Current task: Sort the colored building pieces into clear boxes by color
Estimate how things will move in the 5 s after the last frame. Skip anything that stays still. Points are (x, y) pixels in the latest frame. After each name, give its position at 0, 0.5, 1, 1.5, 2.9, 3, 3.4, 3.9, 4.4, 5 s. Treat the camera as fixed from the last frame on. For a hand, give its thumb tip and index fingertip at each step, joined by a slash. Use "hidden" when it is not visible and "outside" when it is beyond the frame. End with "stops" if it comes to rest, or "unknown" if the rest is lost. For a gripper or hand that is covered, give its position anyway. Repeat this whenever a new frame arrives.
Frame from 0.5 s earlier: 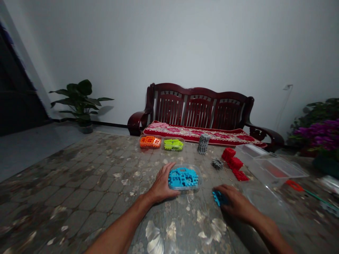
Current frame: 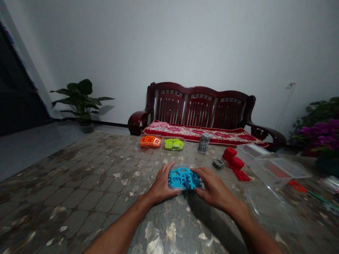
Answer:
clear box of blue pieces: (184, 179) (184, 179) (185, 177) (184, 173) (174, 164) stops
short stack of gray pieces: (218, 164) (218, 164) (218, 164) (218, 164) (217, 162) (216, 162) (211, 164) (195, 177) (197, 180) (197, 180)
left hand: (178, 191)/(175, 163) (178, 192)/(175, 163) (177, 186)/(174, 163) (174, 175)/(172, 168) (168, 167)/(163, 164) stops
right hand: (198, 189)/(190, 172) (193, 177)/(188, 173) (204, 172)/(201, 169) (202, 171)/(198, 165) (214, 165)/(220, 155) (213, 165)/(218, 155) (211, 167)/(212, 159) (194, 185)/(192, 169) (202, 157)/(211, 149) (199, 151)/(212, 144)

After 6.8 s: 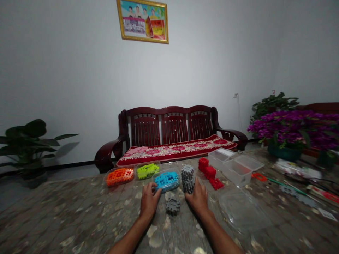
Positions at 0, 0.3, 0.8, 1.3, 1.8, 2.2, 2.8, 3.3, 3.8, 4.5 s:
clear box of blue pieces: (166, 181) (172, 172) (177, 164) stops
short stack of gray pieces: (173, 206) (173, 206) (173, 206) (173, 206) (172, 206) (174, 201) (179, 187) stops
clear box with hinged lid: (242, 169) (242, 169) (242, 169) (242, 169) (242, 169) (242, 169) (242, 169) (242, 169) (245, 168) (221, 144)
left hand: (160, 187)/(157, 187) (167, 178)/(165, 177) (172, 168)/(171, 167) (171, 168)/(167, 163) (171, 217)/(173, 186) (173, 213)/(177, 188) (181, 195)/(179, 176) (174, 199)/(167, 186) (173, 209)/(166, 194) (162, 198)/(159, 188)
right hand: (189, 193)/(194, 177) (189, 193)/(193, 177) (190, 195)/(193, 177) (191, 195)/(194, 177) (191, 193)/(195, 177) (191, 192)/(197, 176) (192, 191)/(199, 175) (202, 190)/(202, 173) (230, 171)/(230, 164) (224, 157)/(218, 152)

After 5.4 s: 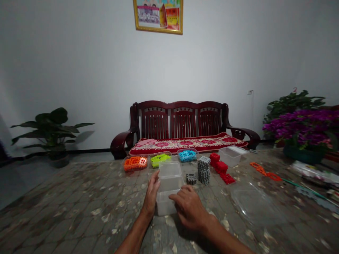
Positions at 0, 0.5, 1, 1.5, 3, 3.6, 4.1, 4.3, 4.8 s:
short stack of gray pieces: (191, 179) (191, 179) (191, 179) (188, 180) (199, 196) stops
clear box with hinged lid: (170, 189) (171, 190) (177, 192) stops
gray open-frame piece: hidden hidden hidden hidden (201, 194) (204, 187) (172, 203) stops
left hand: (158, 180)/(158, 171) (164, 185)/(168, 175) (164, 185)/(167, 174) (165, 187)/(168, 175) (170, 189)/(173, 177) (170, 187)/(172, 175) (167, 186)/(167, 172) stops
right hand: (179, 210)/(169, 201) (179, 207)/(173, 195) (208, 162)/(208, 157) (192, 185)/(185, 169) (209, 203)/(200, 184) (207, 193)/(202, 176) (183, 191)/(180, 175) (198, 183)/(195, 175) (204, 202)/(198, 186)

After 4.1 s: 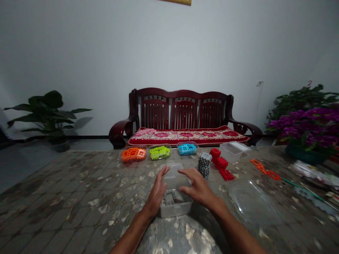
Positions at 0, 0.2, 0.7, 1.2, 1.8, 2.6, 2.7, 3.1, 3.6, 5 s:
gray open-frame piece: hidden hidden (197, 190) (201, 187) (186, 186) hidden hidden hidden hidden hidden
gray solid square piece: hidden hidden hidden hidden hidden (198, 190) (199, 190) (200, 189) (189, 182) (173, 196)
right hand: (182, 187)/(179, 171) (198, 179)/(194, 171) (202, 197)/(196, 181) (202, 192)/(199, 178) (183, 195)/(181, 177) (201, 200)/(196, 179) (202, 202)/(197, 178) (204, 198)/(198, 177) (191, 191)/(189, 174) (200, 188)/(197, 173)

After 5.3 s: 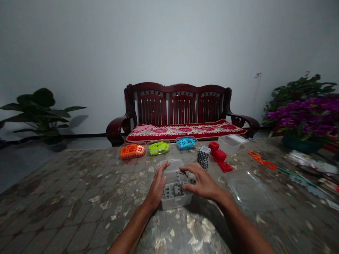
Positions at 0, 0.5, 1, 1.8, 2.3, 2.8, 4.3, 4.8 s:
gray perforated square piece: hidden (196, 184) (195, 182) (173, 184) (171, 191) (171, 191) hidden hidden
gray square building piece: hidden hidden hidden hidden (204, 149) (204, 150) (180, 185) hidden
right hand: (184, 186)/(180, 170) (193, 179)/(186, 170) (200, 189)/(192, 174) (179, 190)/(170, 169) (197, 161)/(193, 157) (205, 154)/(207, 147) (186, 184)/(178, 170) (208, 155)/(207, 149)

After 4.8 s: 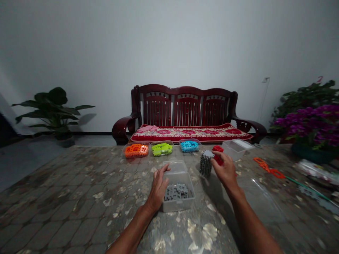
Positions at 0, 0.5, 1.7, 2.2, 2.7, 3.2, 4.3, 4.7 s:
gray solid square piece: (208, 153) (207, 154) (181, 184) (171, 191) stops
gray four-hole square piece: hidden hidden (207, 155) (207, 155) (207, 155) (208, 156) (183, 194) (183, 194)
right hand: (211, 159)/(210, 153) (208, 157)/(210, 150) (184, 189)/(181, 175) (196, 167)/(193, 161) (208, 158)/(212, 149) (206, 160)/(208, 146) (193, 180)/(188, 178) (204, 162)/(200, 157)

